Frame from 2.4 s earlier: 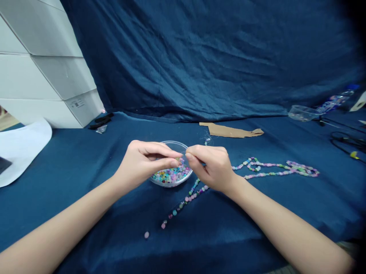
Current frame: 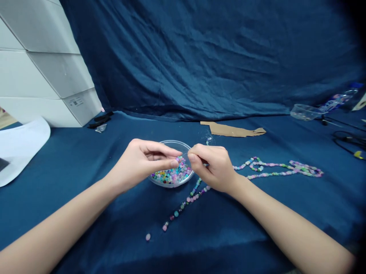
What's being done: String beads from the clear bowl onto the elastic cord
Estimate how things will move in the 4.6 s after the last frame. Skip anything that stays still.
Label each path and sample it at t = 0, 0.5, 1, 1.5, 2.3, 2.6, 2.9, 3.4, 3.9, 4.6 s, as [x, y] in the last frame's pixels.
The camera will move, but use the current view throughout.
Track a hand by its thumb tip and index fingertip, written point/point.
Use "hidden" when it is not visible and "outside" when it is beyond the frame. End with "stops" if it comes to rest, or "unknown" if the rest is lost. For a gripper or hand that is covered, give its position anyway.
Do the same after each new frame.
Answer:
elastic cord strung with pastel beads: [250, 177] [250, 176] [251, 176] [257, 175] [259, 174] [254, 175] [251, 176] stops
left hand: [181, 165]/[182, 155] [180, 168]/[180, 160] [181, 169]/[177, 156] [181, 160]/[181, 154] [189, 160]/[186, 158] [183, 161]/[183, 151] [184, 163]/[184, 155] [184, 164]/[180, 157] [186, 162]/[182, 156] [182, 161]/[182, 152]
right hand: [189, 157]/[190, 165] [185, 161]/[187, 168] [182, 162]/[185, 166] [201, 137]/[200, 151] [200, 138]/[202, 150] [190, 153]/[190, 160] [189, 155]/[190, 161] [189, 154]/[189, 160] [187, 154]/[188, 159] [189, 152]/[190, 157]

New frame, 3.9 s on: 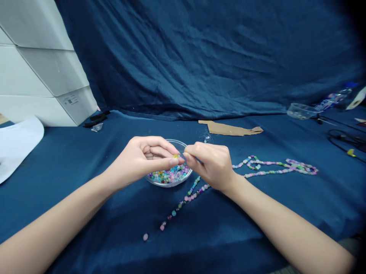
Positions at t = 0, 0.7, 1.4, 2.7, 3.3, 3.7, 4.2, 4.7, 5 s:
elastic cord strung with pastel beads: [247, 175] [247, 175] [248, 175] [257, 173] [256, 174] [244, 175] stops
small translucent bead: hidden hidden hidden hidden [182, 154] [174, 156] [177, 163] [176, 160] [178, 159]
right hand: [184, 153]/[185, 159] [185, 151]/[187, 156] [179, 158]/[183, 162] [205, 126]/[204, 141] [196, 140]/[196, 151] [189, 156]/[189, 164] [185, 158]/[184, 165] [183, 160]/[184, 168] [182, 162]/[183, 169]

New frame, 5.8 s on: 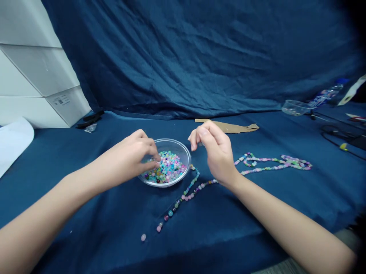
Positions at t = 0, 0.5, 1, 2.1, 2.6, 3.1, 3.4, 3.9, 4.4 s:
elastic cord strung with pastel beads: [244, 173] [248, 172] [242, 173] [240, 174] [240, 173] [242, 173] [243, 173] [250, 173] [275, 187]
small pinkish bead: hidden hidden [171, 151] [171, 159] [172, 159] [172, 157] [173, 157] hidden hidden
left hand: [163, 166]/[162, 163] [161, 163]/[158, 166] [174, 154]/[169, 151] [172, 172]/[169, 159] [172, 169]/[168, 159] [173, 170]/[170, 158] [173, 165]/[169, 146] [166, 145]/[154, 136] [223, 157]/[219, 139]
right hand: [199, 128]/[199, 146] [201, 122]/[203, 136] [183, 148]/[184, 157] [180, 156]/[179, 162] [180, 156]/[179, 162] [176, 160]/[176, 165] [172, 166]/[171, 161] [191, 135]/[188, 152] [237, 8]/[226, 71]

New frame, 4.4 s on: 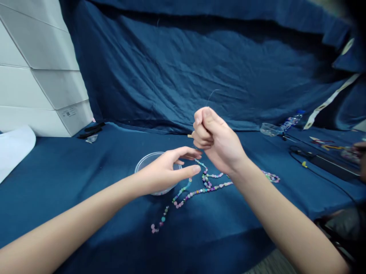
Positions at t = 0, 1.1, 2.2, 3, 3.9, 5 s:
elastic cord strung with pastel beads: [224, 185] [230, 186] [214, 180] [214, 177] [215, 178] [208, 178]
left hand: [201, 169]/[202, 157] [215, 181]/[213, 183] [166, 163]/[164, 168] [169, 171]/[167, 173] [170, 172]/[162, 168] [170, 175]/[172, 167]
right hand: [202, 106]/[201, 125] outside/[313, 30] [171, 164]/[172, 163] [178, 155]/[180, 158] [177, 155]/[178, 159] [174, 165]/[176, 167]

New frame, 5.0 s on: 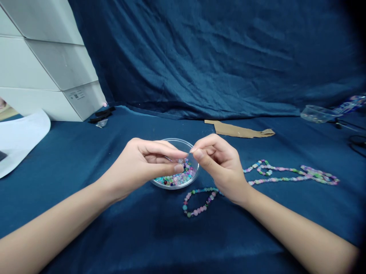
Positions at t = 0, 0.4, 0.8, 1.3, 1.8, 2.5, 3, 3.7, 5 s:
elastic cord strung with pastel beads: [259, 181] [259, 182] [259, 181] [261, 181] [272, 180] [274, 178] [262, 182] stops
small pale bead: [182, 161] [182, 161] [182, 159] [183, 153] hidden hidden hidden hidden hidden
small translucent bead: hidden hidden hidden hidden hidden [190, 156] [180, 164] [181, 163] [182, 159]
left hand: [186, 169]/[190, 157] [185, 170]/[188, 154] [186, 167]/[188, 152] [185, 160]/[187, 141] [187, 158]/[186, 154] [195, 161]/[184, 162] [184, 171]/[185, 156] [185, 172]/[188, 158] [186, 169]/[189, 152]
right hand: [194, 154]/[195, 157] [194, 152]/[196, 156] [191, 156]/[193, 158] [184, 164]/[184, 152] [218, 130]/[214, 148] [206, 139]/[204, 153] [197, 158]/[196, 166] [195, 161]/[195, 170] [193, 167]/[203, 177]

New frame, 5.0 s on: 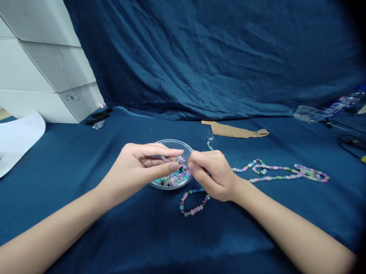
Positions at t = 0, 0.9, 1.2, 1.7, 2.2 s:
elastic cord strung with pastel beads: [253, 180] [254, 180] [254, 180] [255, 180] [279, 182]
left hand: [181, 169]/[185, 153] [182, 168]/[185, 155] [181, 171]/[184, 161] [180, 167]/[183, 162] [208, 152]/[203, 124]
right hand: [189, 167]/[198, 177] [189, 166]/[199, 174] [189, 167]/[199, 174] [188, 167]/[199, 175] [190, 164]/[187, 151]

